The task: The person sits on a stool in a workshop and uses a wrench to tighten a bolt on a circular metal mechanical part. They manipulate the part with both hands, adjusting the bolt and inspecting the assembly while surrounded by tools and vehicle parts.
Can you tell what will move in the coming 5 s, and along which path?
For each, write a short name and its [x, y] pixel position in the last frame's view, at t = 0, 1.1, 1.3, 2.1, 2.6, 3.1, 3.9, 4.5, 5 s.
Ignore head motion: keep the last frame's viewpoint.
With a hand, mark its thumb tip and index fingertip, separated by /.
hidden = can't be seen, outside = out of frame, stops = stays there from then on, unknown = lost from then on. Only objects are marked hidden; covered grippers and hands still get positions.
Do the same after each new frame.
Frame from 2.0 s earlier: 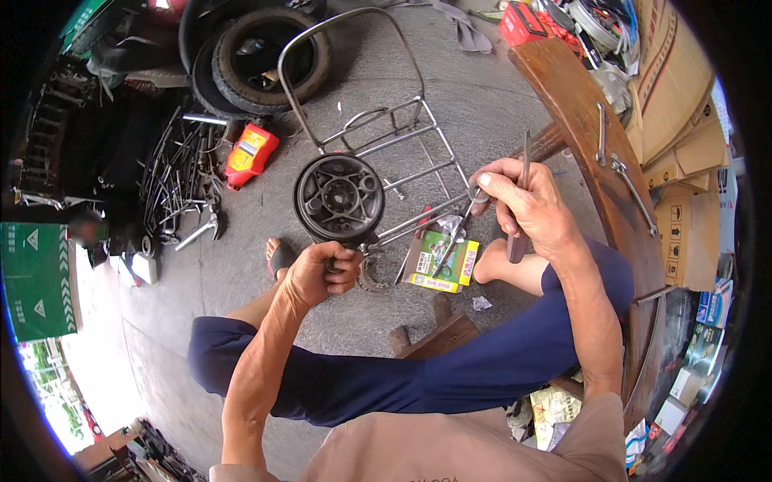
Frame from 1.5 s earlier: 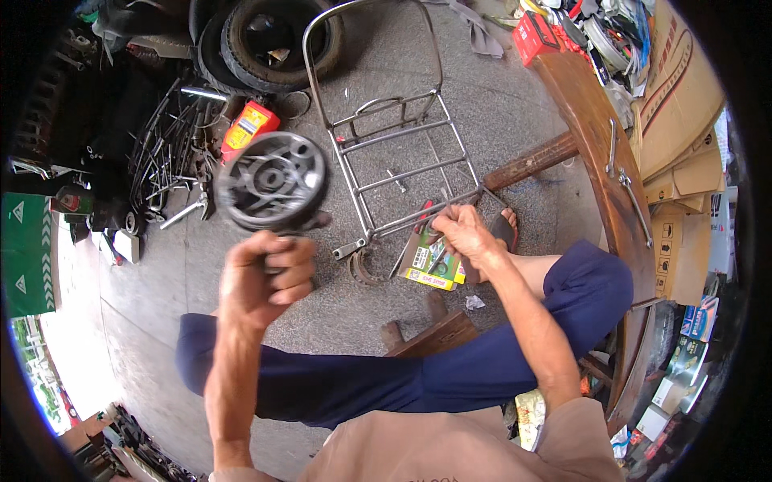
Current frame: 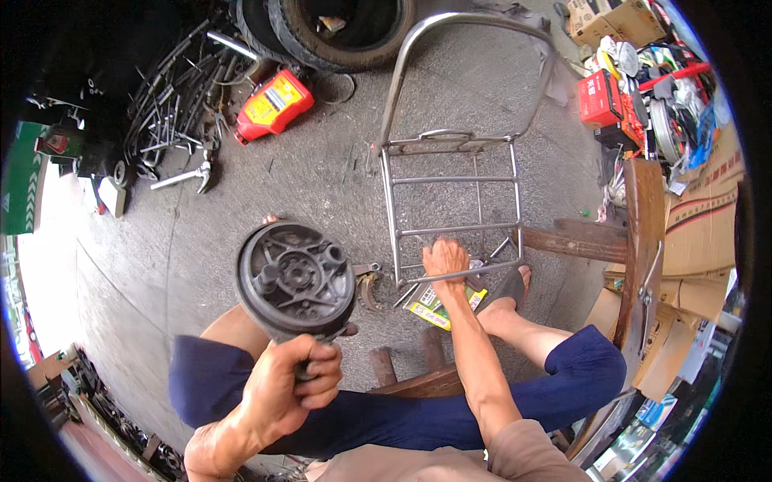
round metal brake backing plate: [296, 278] [438, 331] [438, 329] [444, 326] [458, 344] [451, 342] [448, 351] [438, 337] [436, 338]
short steel brake cam bolt: hidden [534, 348] [461, 389] [549, 374] [526, 362] [510, 351] [503, 364] [489, 338] [488, 341]
flat metal tool with reddish-brown handle: hidden [548, 398] [516, 411] [563, 410] [547, 394] [558, 391] hidden hidden hidden
left hand: [326, 346]/[310, 364] [420, 417]/[437, 403] [447, 407]/[413, 413] [451, 405]/[457, 388] [451, 420]/[456, 399] [449, 418]/[452, 400] [439, 423]/[437, 406] [439, 408]/[433, 393] [433, 409]/[430, 392]
right hand: [427, 248]/[438, 251] [547, 378]/[522, 369] [488, 405]/[472, 395] [543, 383]/[544, 361] [513, 371]/[526, 351] [530, 359]/[545, 340] [515, 372]/[520, 353] [488, 351]/[505, 334] [486, 348]/[498, 338]

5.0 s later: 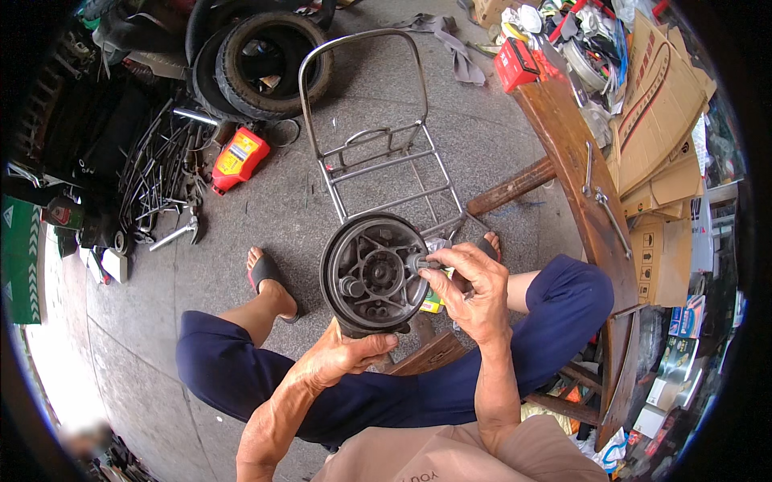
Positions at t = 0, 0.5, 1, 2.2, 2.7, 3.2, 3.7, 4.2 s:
round metal brake backing plate: [378, 272] [378, 273] [384, 287] [370, 326] [364, 325] [380, 336] [318, 319] [323, 312]
short steel brake cam bolt: [423, 263] [425, 267] [423, 277] [400, 294] [397, 287] [342, 300] [356, 295] hidden
flat metal tool with reddish-brown handle: hidden hidden [464, 310] [443, 330] [449, 305] [441, 295] [421, 304] [431, 303]
left hand: [397, 341]/[393, 330] [392, 334]/[392, 321] [386, 340]/[391, 308] [343, 288]/[356, 262] [343, 290]/[362, 262] [347, 301]/[364, 284] [299, 268]/[344, 291] [286, 263]/[315, 262]
right hand: [426, 270]/[431, 256] [427, 278]/[429, 257] [431, 282]/[429, 263] [406, 299]/[403, 277] [406, 287]/[401, 280] [394, 291]/[383, 294] [385, 286]/[373, 302] [396, 287]/[385, 297]

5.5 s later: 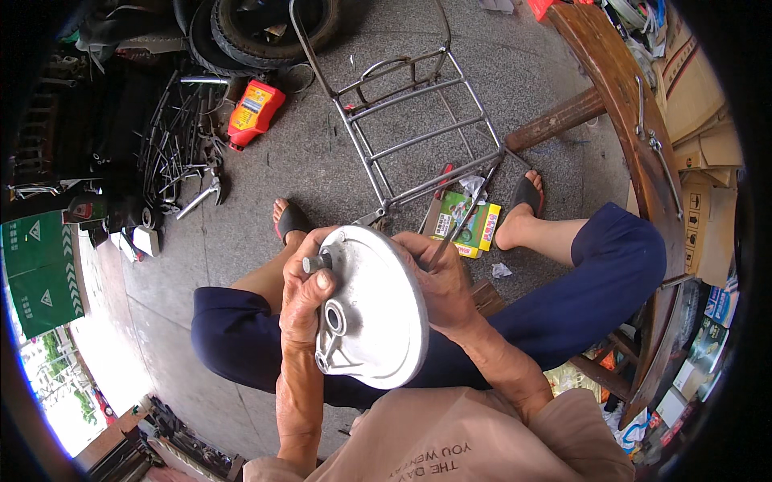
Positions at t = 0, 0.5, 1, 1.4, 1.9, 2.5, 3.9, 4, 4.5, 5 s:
round metal brake backing plate: [369, 306] [379, 266] [400, 222] [411, 209] stops
short steel brake cam bolt: [314, 263] [327, 229] [369, 212] [386, 207] hidden hidden hidden hidden hidden hidden
flat metal tool with reddish-brown handle: [439, 253] [471, 239] [472, 227] [481, 233] [442, 234] hidden hidden hidden hidden hidden
left hand: [328, 279]/[345, 232] [334, 233]/[346, 223] [370, 209]/[371, 217] [391, 207]/[378, 209] [395, 209]/[389, 204] stops
right hand: [385, 241]/[375, 268] [442, 217]/[430, 204] [451, 210]/[453, 207] [443, 214]/[446, 208] [403, 217]/[401, 217] [382, 197]/[384, 193] [392, 212]/[385, 204] stops

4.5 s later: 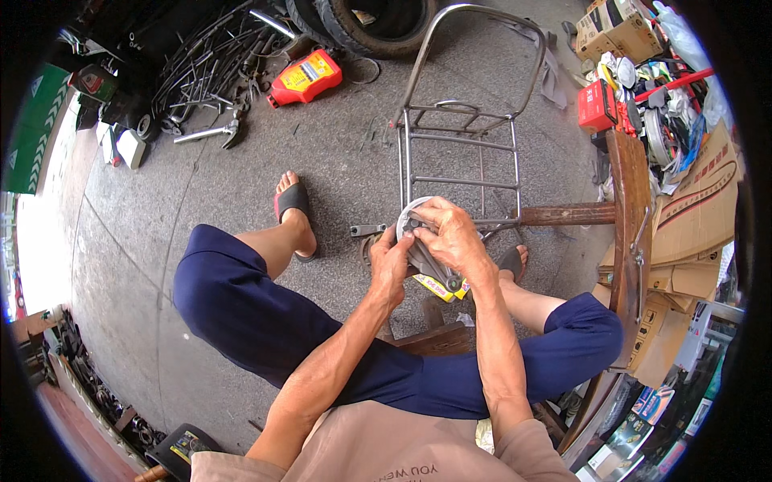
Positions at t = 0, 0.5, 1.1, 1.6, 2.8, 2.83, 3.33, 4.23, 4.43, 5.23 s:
round metal brake backing plate: [431, 236] [430, 236] [430, 236] [432, 236] [430, 236] [431, 236] [431, 236] [424, 240] [424, 239] [407, 245]
short steel brake cam bolt: hidden hidden hidden hidden hidden hidden [408, 230] [398, 230] [398, 224] [373, 226]
left hand: [411, 234]/[412, 223] [410, 233]/[413, 226] [410, 233]/[413, 225] [410, 235]/[414, 226] [410, 235]/[412, 224] [410, 235]/[412, 224] [408, 237]/[410, 224] [401, 236]/[398, 229] [397, 230]/[398, 230] [376, 232]/[385, 230]
right hand: [418, 232]/[411, 217] [418, 229]/[411, 218] [422, 230]/[413, 216] [422, 230]/[412, 219] [419, 229]/[411, 218] [419, 230]/[411, 219] [423, 232]/[418, 219] [455, 282]/[458, 286] [457, 277]/[457, 284] [457, 271]/[463, 274]

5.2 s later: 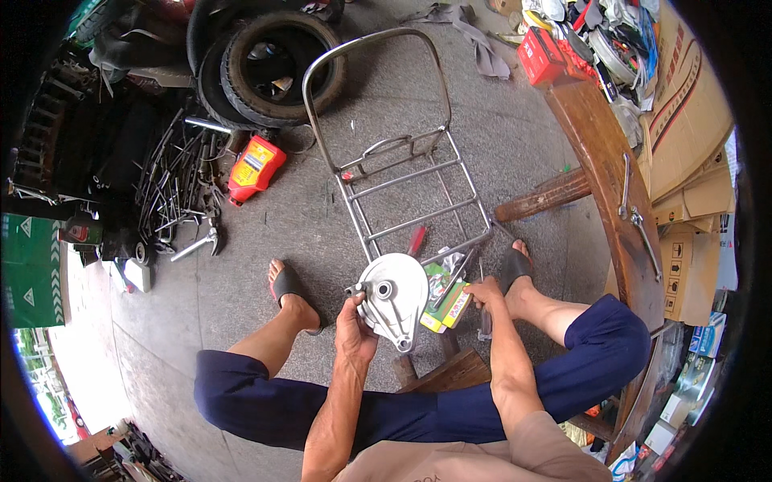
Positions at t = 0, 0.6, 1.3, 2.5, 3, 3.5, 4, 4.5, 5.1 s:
round metal brake backing plate: [392, 296] [366, 289] [293, 350] [260, 438] [270, 434] [236, 430] [238, 411] [286, 380] [290, 400]
short steel brake cam bolt: [355, 290] [338, 285] [341, 320] [220, 398] [229, 405] [226, 379] [225, 365] [285, 331] [288, 354]
flat metal tool with reddish-brown handle: [484, 301] [489, 286] [497, 257] [351, 391] [344, 390] [381, 397] [360, 469] [376, 464] [374, 473]
green and yellow brake shoe box: [444, 300] [500, 290] [424, 244] [420, 257] stops
left hand: [358, 296]/[368, 289] [335, 293]/[356, 280] [295, 329]/[309, 297] [192, 393]/[254, 384] [205, 403]/[257, 379] [200, 420]/[199, 384] [207, 396]/[219, 367] [255, 352]/[280, 329] [244, 389]/[262, 353]
right hand: [465, 288]/[473, 289] [542, 276]/[541, 263] [472, 256]/[482, 250] [292, 393]/[285, 392] [290, 392]/[289, 403] [326, 405]/[326, 405] [304, 473]/[296, 412] [327, 446]/[333, 401] [329, 449]/[335, 416]

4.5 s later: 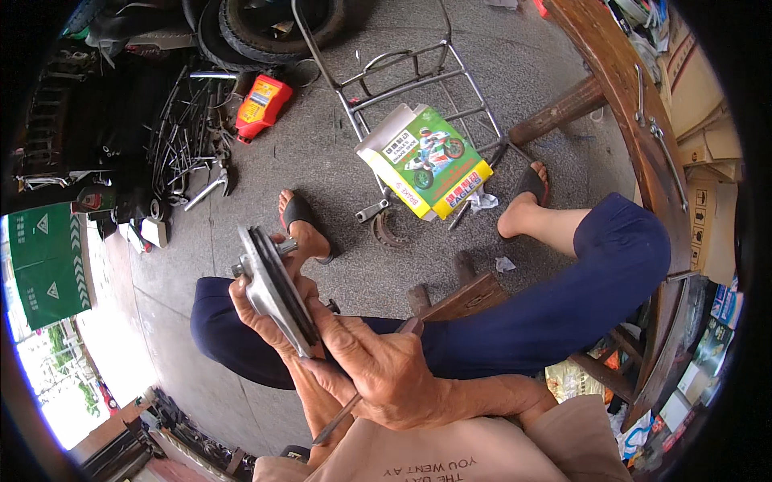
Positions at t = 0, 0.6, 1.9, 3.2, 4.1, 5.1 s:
round metal brake backing plate: [277, 290] [277, 309] [426, 156] stops
short steel brake cam bolt: [285, 246] [280, 260] [393, 144] [407, 145] [404, 145] [403, 141]
flat metal tool with reddish-brown handle: [365, 388] [365, 401] [487, 195] [430, 145] [452, 155] [453, 161]
left hand: [252, 268]/[280, 245] [233, 301]/[252, 259] [392, 154]/[389, 141] [412, 157]/[403, 137] [405, 154]/[401, 137] [390, 162]/[377, 144]
right hand: [312, 364]/[316, 300] [319, 370]/[321, 324] [455, 179]/[454, 179] [421, 147]/[417, 137] [434, 155]/[440, 141] [433, 158]/[438, 139]

